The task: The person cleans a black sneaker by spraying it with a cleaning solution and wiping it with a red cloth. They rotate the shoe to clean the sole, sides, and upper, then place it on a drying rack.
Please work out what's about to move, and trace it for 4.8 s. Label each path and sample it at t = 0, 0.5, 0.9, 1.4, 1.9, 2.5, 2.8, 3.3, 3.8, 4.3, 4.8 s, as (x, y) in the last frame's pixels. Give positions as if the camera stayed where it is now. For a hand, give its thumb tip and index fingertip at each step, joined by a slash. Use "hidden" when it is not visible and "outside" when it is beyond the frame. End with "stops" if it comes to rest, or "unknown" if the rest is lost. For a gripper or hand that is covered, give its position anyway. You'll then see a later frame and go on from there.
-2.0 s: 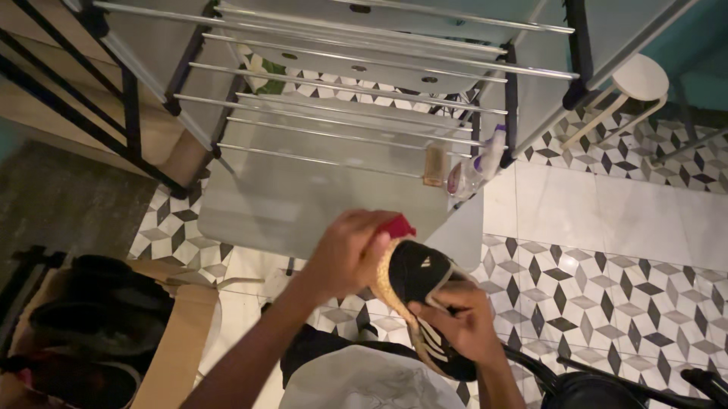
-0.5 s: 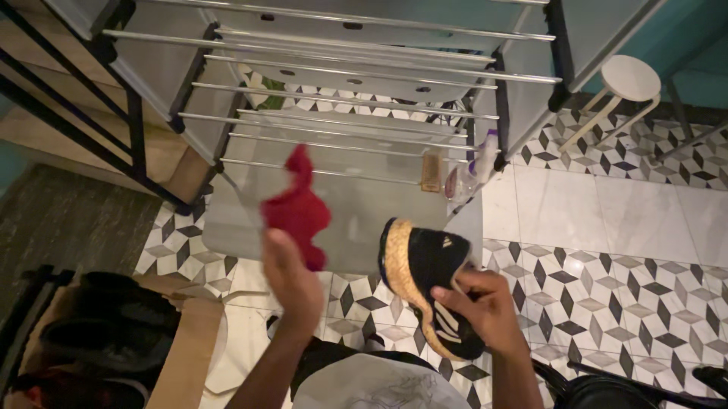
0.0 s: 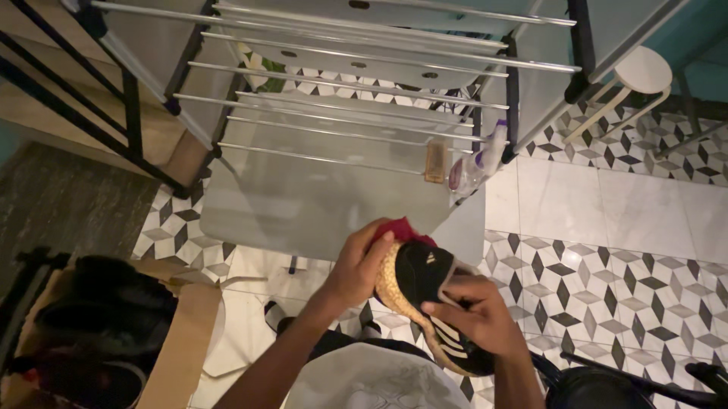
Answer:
black sneaker with white stripes: (430, 304) (415, 277) (404, 282) (410, 293) (408, 286) (428, 282) (433, 278) (417, 272) (417, 289) (409, 268) (380, 253)
red cloth: (400, 232) (398, 283) (354, 252) (384, 263) (363, 244) (347, 250) (410, 271) (397, 314) (386, 254) (377, 259) (331, 210)
left hand: (393, 235)/(406, 232) (392, 314)/(406, 287) (345, 269)/(363, 253) (354, 301)/(380, 278) (335, 274)/(360, 244) (326, 232)/(341, 236) (386, 321)/(410, 293) (391, 360)/(407, 337) (366, 270)/(383, 242) (367, 292)/(375, 255) (326, 224)/(329, 199)
right hand: (430, 311)/(437, 314) (430, 294)/(425, 297) (435, 328)/(421, 310) (442, 337)/(438, 325) (439, 364)/(437, 354) (483, 343)/(462, 309) (457, 329)/(443, 305) (464, 366)/(441, 337) (449, 337)/(432, 315) (433, 301)/(426, 299) (405, 284)/(404, 273)

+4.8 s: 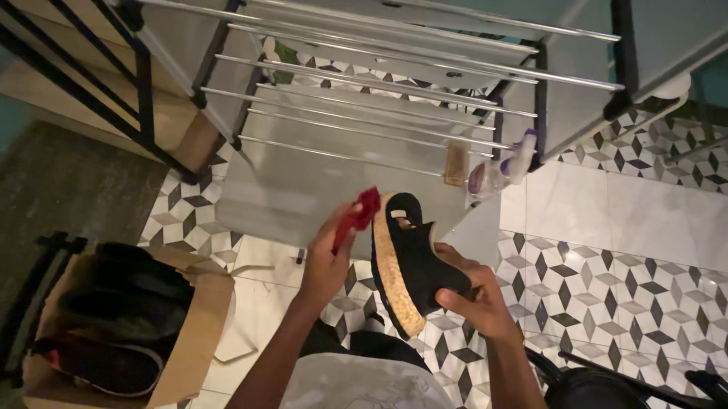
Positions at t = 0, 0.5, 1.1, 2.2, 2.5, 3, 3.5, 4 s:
black sneaker with white stripes: (409, 264) (355, 244) (272, 240) (300, 217) (297, 223) (292, 231) (310, 222) (301, 238)
red cloth: (359, 216) (314, 208) (283, 182) (263, 183) (251, 176) (173, 146) (246, 250) (265, 173)
left hand: (354, 230)/(357, 205) (306, 213)/(314, 210) (274, 179)/(317, 193) (255, 171)/(283, 170) (256, 200)/(257, 168) (191, 161)/(184, 136) (228, 241)/(250, 230) (261, 179)/(279, 163)
right hand: (436, 298)/(434, 286) (371, 269)/(374, 255) (244, 302)/(249, 292) (315, 222)/(318, 225) (311, 222)/(315, 221) (310, 233)/(313, 235) (324, 230)/(328, 232) (306, 250)/(309, 248)

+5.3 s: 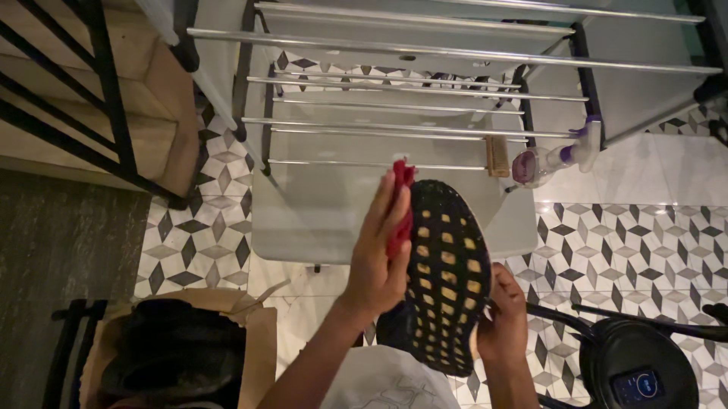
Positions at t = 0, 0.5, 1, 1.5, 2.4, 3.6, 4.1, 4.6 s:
black sneaker with white stripes: (446, 276) (481, 267) (458, 297) (450, 292) (430, 294) (452, 251) (463, 247) (465, 244)
red cloth: (399, 207) (449, 298) (445, 220) (353, 218) (352, 202) (437, 301) (383, 231) (397, 304)
left hand: (406, 236)/(405, 191) (449, 339)/(463, 299) (472, 255)/(471, 204) (348, 224)/(366, 198) (369, 211)/(367, 173) (445, 355)/(471, 319) (370, 258)/(381, 221) (387, 333)/(404, 307)
right hand: (490, 278)/(483, 276) (504, 287)/(492, 271) (479, 299)/(468, 282) (477, 294)/(464, 283) (458, 299)/(450, 289) (480, 261)/(466, 250) (488, 245)/(473, 235) (495, 239)/(483, 227)

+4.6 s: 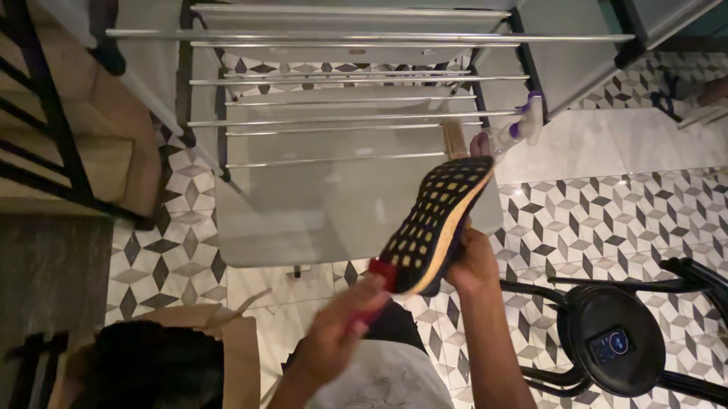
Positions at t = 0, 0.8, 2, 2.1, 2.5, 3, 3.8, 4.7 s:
black sneaker with white stripes: (438, 227) (399, 215) (342, 271) (365, 265) (347, 250) (357, 246) (334, 246) (347, 245)
red cloth: (373, 290) (358, 248) (357, 269) (317, 251) (336, 258) (270, 237) (344, 258) (270, 246)
left hand: (365, 318)/(380, 292) (408, 296)/(373, 230) (365, 298)/(388, 259) (316, 282)/(335, 237) (362, 278)/(363, 238) (308, 250)/(291, 213) (357, 274)/(356, 234) (263, 263)/(271, 228)
right hand: (465, 219)/(453, 209) (446, 221)/(461, 196) (411, 314)/(405, 212) (419, 315)/(416, 206) (400, 296)/(403, 240) (390, 287)/(399, 263) (388, 292)/(392, 259) (390, 289)/(382, 254)

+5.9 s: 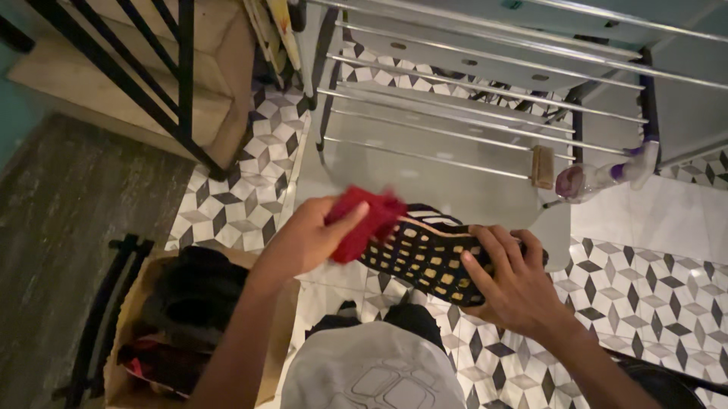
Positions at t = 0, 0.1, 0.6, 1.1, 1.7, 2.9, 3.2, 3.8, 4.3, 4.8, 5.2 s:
black sneaker with white stripes: (430, 254) (431, 254) (438, 255) (437, 260) (432, 249) (409, 247) (407, 242) (418, 230) (429, 241) (434, 245) (437, 238)
red cloth: (364, 223) (358, 228) (377, 244) (385, 246) (411, 231) (338, 195) (345, 215) (403, 224) (367, 193) (430, 247) (471, 276)
left hand: (366, 206)/(369, 217) (366, 214)/(366, 230) (388, 231)/(382, 243) (381, 224)/(369, 223) (414, 251)/(437, 220) (332, 210)/(339, 176) (358, 239)/(353, 199) (404, 253)/(414, 213) (347, 207)/(358, 177) (412, 260)/(432, 242) (477, 311)/(498, 283)
right hand: (462, 302)/(468, 252) (462, 301)/(469, 251) (457, 304)/(465, 255) (456, 308)/(465, 258) (448, 295)/(467, 247) (444, 303)/(481, 244) (428, 290)/(468, 223) (433, 289)/(481, 219) (440, 301)/(528, 222) (448, 305)/(534, 232) (461, 297)/(536, 237)

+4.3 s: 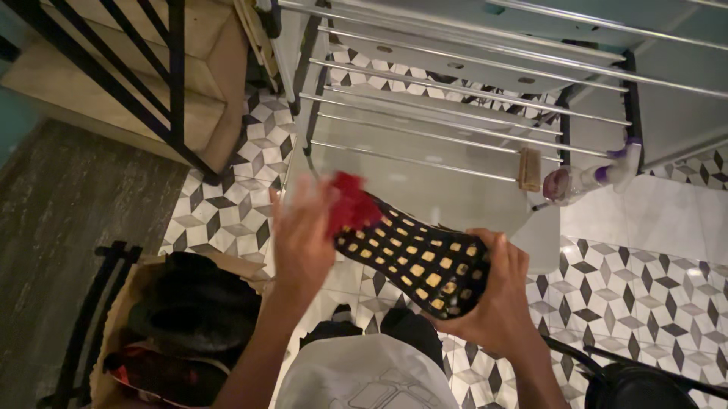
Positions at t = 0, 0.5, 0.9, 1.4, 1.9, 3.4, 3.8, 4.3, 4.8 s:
black sneaker with white stripes: (409, 250) (414, 254) (419, 246) (451, 261) (459, 294) (405, 266) (407, 272) (434, 252) (440, 273)
red cloth: (349, 204) (412, 255) (452, 283) (443, 242) (424, 228) (433, 259) (422, 251) (619, 217) (440, 258)
left hand: (331, 219)/(340, 189) (396, 269)/(414, 251) (459, 318)/(478, 289) (434, 263)/(454, 227) (426, 247)/(436, 226) (422, 289)/(445, 247) (413, 310)/(434, 244) (406, 289)/(408, 215) (398, 238)/(429, 239)
right hand: (424, 309)/(501, 228) (432, 313)/(507, 238) (446, 304)/(511, 243) (456, 319)/(551, 260) (460, 354)/(527, 280) (427, 319)/(484, 224) (426, 321)/(440, 226) (664, 210)/(652, 193) (470, 307)/(419, 261)

